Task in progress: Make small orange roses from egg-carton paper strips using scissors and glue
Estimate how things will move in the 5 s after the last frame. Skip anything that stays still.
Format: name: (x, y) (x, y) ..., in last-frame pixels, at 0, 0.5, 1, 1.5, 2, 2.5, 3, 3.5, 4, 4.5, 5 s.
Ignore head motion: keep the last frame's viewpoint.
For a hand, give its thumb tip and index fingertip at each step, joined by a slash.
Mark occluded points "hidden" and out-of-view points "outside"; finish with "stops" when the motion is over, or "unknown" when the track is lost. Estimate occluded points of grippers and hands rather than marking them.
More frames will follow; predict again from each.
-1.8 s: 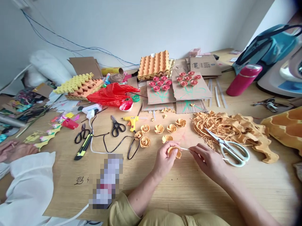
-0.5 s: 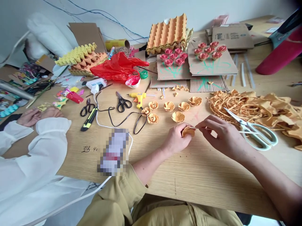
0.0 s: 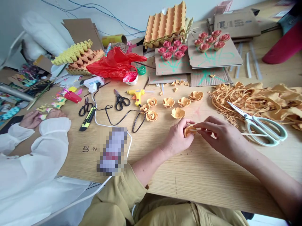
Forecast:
left hand: (192, 134)/(195, 126) (193, 131)/(196, 127) (193, 130)/(196, 125) (194, 128)/(194, 124) (197, 129)/(194, 131) stops
right hand: (199, 131)/(192, 128) (201, 131)/(192, 131) (201, 132)/(193, 130) (200, 130)/(194, 131) (202, 131)/(197, 133) (201, 130)/(197, 132) (201, 130)/(196, 130) (200, 129)/(195, 129) (201, 128)/(194, 127) (201, 128)/(194, 127) (200, 129)/(195, 130)

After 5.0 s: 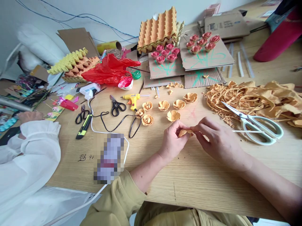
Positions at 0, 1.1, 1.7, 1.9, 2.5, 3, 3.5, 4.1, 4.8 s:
orange egg-carton petal cup: (184, 132) (183, 126) (186, 129) (185, 129) (186, 131) (186, 132) (185, 132) stops
thin wooden stick: (238, 131) (241, 139) (241, 137) (241, 137) (241, 135) stops
left hand: (193, 132)/(189, 131) (186, 128)/(187, 122) (189, 129)/(190, 128) (190, 128)/(189, 128) (191, 129)/(189, 130) (192, 129)/(188, 132) (194, 128)/(188, 131) (195, 128)/(190, 131) (196, 128)/(190, 128)

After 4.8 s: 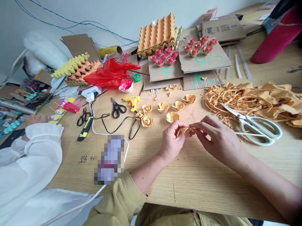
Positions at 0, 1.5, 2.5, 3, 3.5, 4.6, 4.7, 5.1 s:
thin wooden stick: (239, 133) (238, 133) (240, 140) (240, 137) (240, 135) (240, 132) stops
left hand: (194, 129)/(189, 129) (192, 130)/(188, 130) (184, 130)/(187, 123) (187, 130)/(190, 125) (190, 129)/(189, 128) (192, 129)/(189, 129) stops

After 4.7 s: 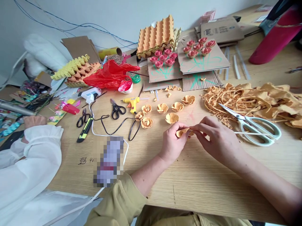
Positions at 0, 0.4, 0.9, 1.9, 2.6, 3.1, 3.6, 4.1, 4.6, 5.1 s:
thin wooden stick: (238, 132) (239, 133) (239, 133) (239, 132) (239, 131) (238, 132) (237, 133) (237, 133) (241, 134) (246, 146)
left hand: (191, 130)/(189, 131) (191, 129)/(189, 130) (190, 129)/(189, 129) (191, 130)/(190, 131) (192, 130)/(191, 131) (192, 130)/(190, 131) (190, 131)/(189, 131) (190, 131)/(188, 130) (186, 130)/(191, 125) (181, 129)/(186, 121)
right hand: (195, 131)/(191, 132) (195, 131)/(190, 130) (195, 130)/(190, 128) (195, 131)/(192, 132) (197, 131)/(193, 134) (195, 132)/(191, 132) (195, 132)/(189, 131) (194, 131)/(190, 131) (196, 129)/(192, 125) (196, 132)/(190, 129)

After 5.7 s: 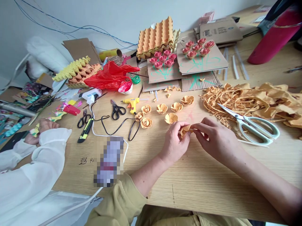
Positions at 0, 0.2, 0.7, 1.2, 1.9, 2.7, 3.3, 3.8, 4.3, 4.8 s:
thin wooden stick: (242, 141) (243, 141) (242, 139) (244, 136) (244, 132) (240, 133) (241, 133) (240, 134) (240, 132) (239, 131)
left hand: (189, 132)/(190, 126) (183, 131)/(188, 126) (188, 129)/(188, 128) (190, 129)/(188, 131) (191, 129)/(189, 131) (190, 131)/(190, 130) (191, 130)/(190, 130) stops

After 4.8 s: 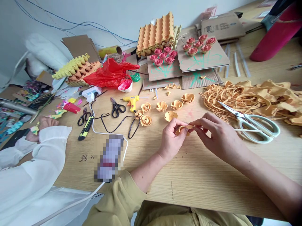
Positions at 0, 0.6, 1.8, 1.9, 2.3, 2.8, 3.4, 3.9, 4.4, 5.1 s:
orange egg-carton petal cup: (185, 128) (184, 128) (178, 130) (179, 131) (181, 132) (182, 131) (184, 133) (184, 133) (184, 133) (186, 136)
thin wooden stick: (239, 129) (240, 130) (196, 118) (198, 117) (230, 108) (298, 92) outside (242, 93) (240, 91) hidden
left hand: (192, 127)/(187, 128) (190, 127)/(186, 127) (187, 124)/(183, 125) (188, 126)/(184, 127) (187, 127)/(187, 127) (188, 128)/(189, 128) (190, 129)/(190, 129) (190, 130)/(191, 129) (189, 130)/(190, 130) (184, 123)/(187, 120)
right hand: (196, 128)/(191, 129) (194, 127)/(190, 128) (204, 120)/(199, 121) (205, 118)/(203, 120) (228, 108)/(221, 108) outside/(297, 94) (256, 97)/(249, 99) (247, 94)/(242, 94) (245, 91)/(242, 92) (235, 101)/(229, 101)

